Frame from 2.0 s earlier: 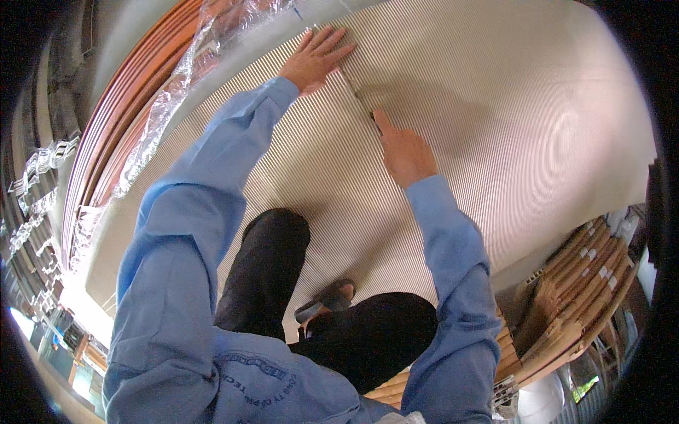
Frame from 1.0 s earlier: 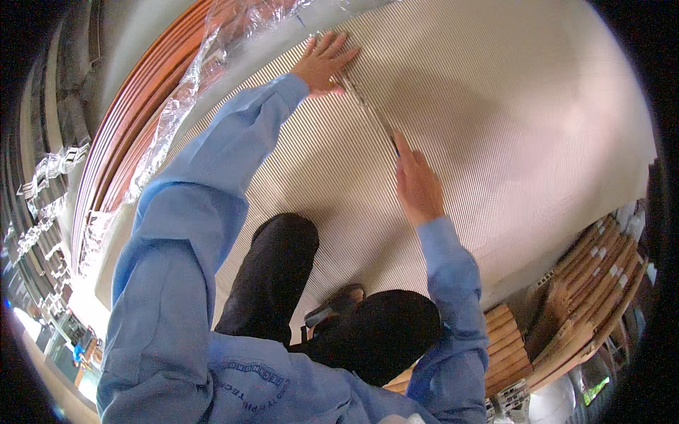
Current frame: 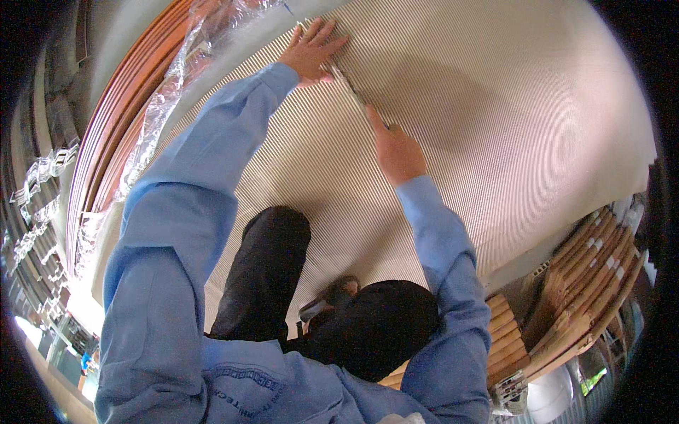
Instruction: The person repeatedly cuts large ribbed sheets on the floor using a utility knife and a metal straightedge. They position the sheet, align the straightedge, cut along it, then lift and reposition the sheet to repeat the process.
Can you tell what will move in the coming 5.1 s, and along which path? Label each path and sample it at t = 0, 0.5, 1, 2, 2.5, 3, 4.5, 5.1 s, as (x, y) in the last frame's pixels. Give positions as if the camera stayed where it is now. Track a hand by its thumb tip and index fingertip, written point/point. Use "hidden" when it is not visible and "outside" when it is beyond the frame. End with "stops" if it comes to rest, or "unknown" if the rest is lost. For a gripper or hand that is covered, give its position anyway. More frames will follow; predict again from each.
blue utility knife: (366, 111) (376, 131) (415, 214) (438, 277) (452, 332) (463, 267) (476, 250) (477, 252)
long ribbed cardboard sheet: (440, 138) (440, 138) (440, 138) (440, 138) (440, 138) (456, 139) (482, 133) (467, 154)
long metal straightedge: hidden hidden hidden hidden hidden (401, 189) (416, 206) (400, 215)
left hand: (330, 80)/(349, 37) (324, 77)/(347, 33) (315, 72)/(341, 30) (377, 167)/(405, 134) (376, 168)/(404, 133) (372, 166)/(399, 130) (404, 197)/(423, 199) (385, 200)/(401, 202)
right hand: (383, 139)/(377, 109) (389, 158)/(383, 129) (423, 236)/(421, 212) (437, 289)/(438, 271) (448, 332)/(457, 321) (453, 257)/(458, 271) (463, 242)/(467, 254) (464, 244)/(464, 255)

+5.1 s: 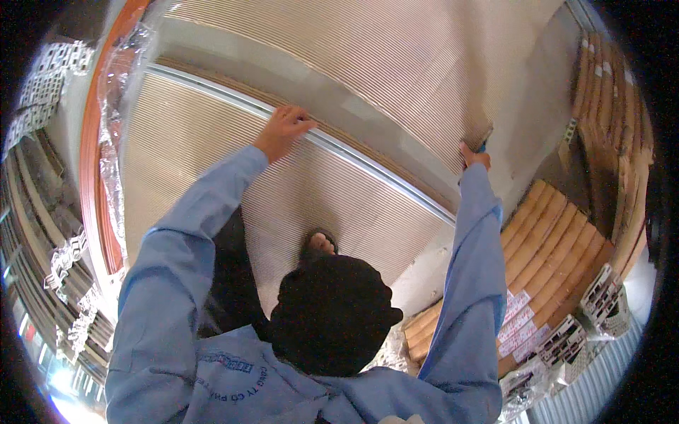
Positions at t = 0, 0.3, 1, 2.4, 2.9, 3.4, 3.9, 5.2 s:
blue utility knife: (482, 146) (483, 148) (478, 147) (478, 145) (483, 156) (501, 333) hidden outside
long ribbed cardboard sheet: (398, 53) (405, 28) outside (410, 16) outside hidden hidden outside
left hand: (300, 133)/(314, 125) (320, 128)/(323, 114) (337, 62)/(328, 61) (320, 57)/(324, 66) (337, 41)/(333, 51) (242, 261)/(254, 272) unknown
right hand: (458, 144)/(472, 159) (460, 145)/(473, 154) (459, 141)/(479, 160) (460, 136)/(482, 158) (464, 153)/(487, 159) (495, 339)/(514, 329) outside outside

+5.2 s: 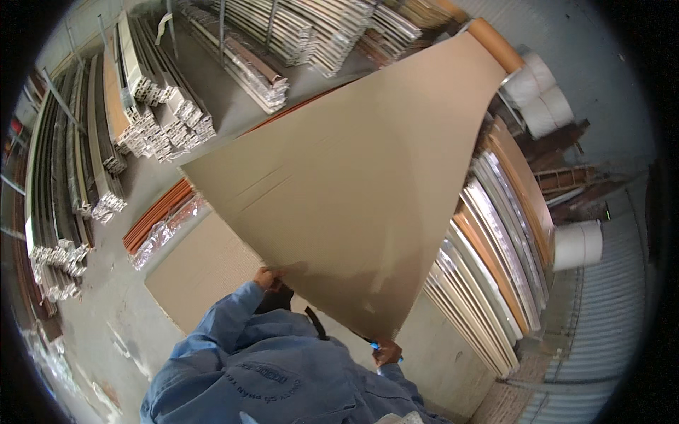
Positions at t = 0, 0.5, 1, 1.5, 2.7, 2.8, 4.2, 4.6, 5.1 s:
blue utility knife: (376, 346) (295, 419) (254, 422) (242, 396) hidden hidden (265, 378) (267, 382) (266, 385)
long ribbed cardboard sheet: (355, 180) (294, 265) (227, 296) (227, 307) (238, 324) (239, 323) (217, 329) stops
left hand: (283, 271)/(284, 275) (209, 350)/(209, 355) (188, 360)/(187, 366) (198, 344)/(197, 352) (198, 345)/(195, 347) (199, 345)/(196, 347) (165, 310)/(164, 312) (162, 312)/(161, 313) (164, 316)/(163, 315)
right hand: (377, 345)/(378, 343) (298, 420)/(298, 415) (253, 423)/(256, 422) (239, 398)/(244, 394) outside outside (258, 375)/(262, 377) (259, 380)/(263, 380) (259, 382)/(262, 384)

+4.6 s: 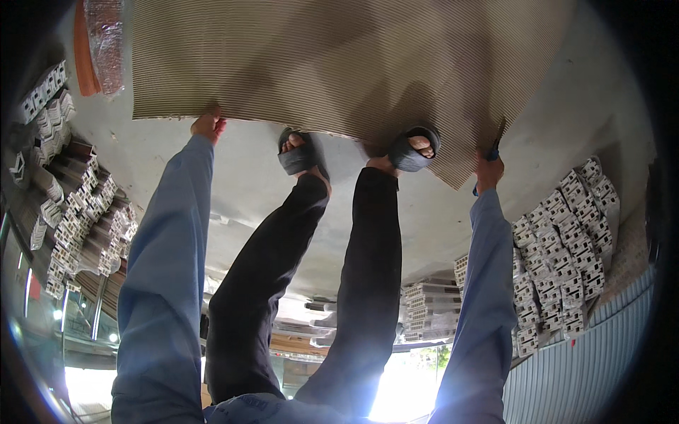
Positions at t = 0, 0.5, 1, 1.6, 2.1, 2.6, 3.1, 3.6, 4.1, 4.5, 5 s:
blue utility knife: (493, 152) (489, 158) (480, 163) (460, 188) (497, 268) hidden hidden hidden hidden hidden hidden
long ribbed cardboard sheet: (345, 64) (349, 64) (344, 60) (350, 40) hidden hidden hidden hidden hidden hidden hidden
left hand: (218, 107)/(217, 110) (225, 111)/(223, 111) (229, 110)/(232, 114) (227, 94)/(231, 105) (250, 267)/(252, 275) (166, 93)/(203, 114) unknown
right hand: (477, 150)/(483, 148) (475, 154)/(479, 156) (468, 170)/(471, 169) (446, 191)/(447, 191) (486, 267)/(479, 264) unknown

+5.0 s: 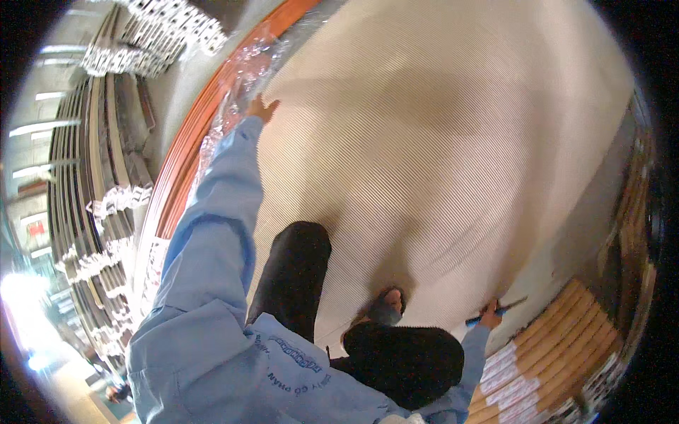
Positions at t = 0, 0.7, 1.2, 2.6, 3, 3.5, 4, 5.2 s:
blue utility knife: (496, 312) (492, 323) (501, 326) (293, 86) (297, 90) (306, 90) (318, 104) (440, 228)
long ribbed cardboard sheet: (414, 170) (429, 161) (427, 167) (435, 175) stops
left hand: (279, 102)/(257, 94) (295, 89)/(283, 78) (305, 78)/(296, 65) (305, 96)/(287, 84) (305, 96)/(285, 84) (305, 96)/(287, 85) (298, 90)/(294, 71) (282, 84)/(286, 72)
right hand: (494, 298)/(491, 302) (497, 307)/(497, 309) (506, 306)/(505, 307) (295, 88)/(292, 76) (300, 96)/(297, 83) (309, 94)/(305, 83) (322, 109)/(319, 96) (448, 246)/(440, 222)

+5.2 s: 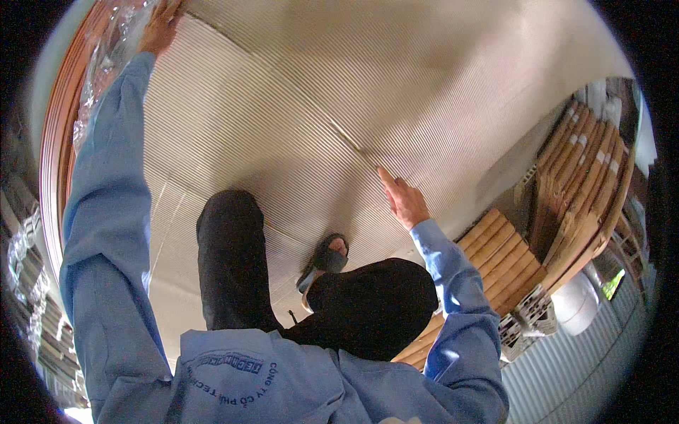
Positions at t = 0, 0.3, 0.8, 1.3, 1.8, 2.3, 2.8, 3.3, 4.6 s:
blue utility knife: (382, 175) (419, 225) (446, 268) (401, 204) (418, 222) (423, 233) (453, 235) (452, 166) (460, 262)
long ribbed cardboard sheet: (355, 106) (355, 106) (355, 106) (355, 106) (355, 106) (355, 106) (355, 106) (403, 34) outside
long metal straightedge: hidden hidden hidden (379, 161) (379, 161) (379, 161) (375, 148) (351, 124) (389, 168)
left hand: (171, 9)/outside (168, 7)/outside (169, 3)/outside (323, 132)/(329, 118) (323, 134)/(321, 123) (314, 127)/(313, 118) (313, 120)/(313, 113) (319, 109)/(334, 98) (419, 128)/(410, 139)
right hand: (390, 192)/(384, 170) (420, 233)/(417, 215) (441, 269)/(439, 255) (401, 214)/(400, 198) (415, 228)/(413, 212) (419, 236)/(416, 222) (447, 238)/(461, 229) (438, 164)/(458, 177) (471, 253)/(463, 248)

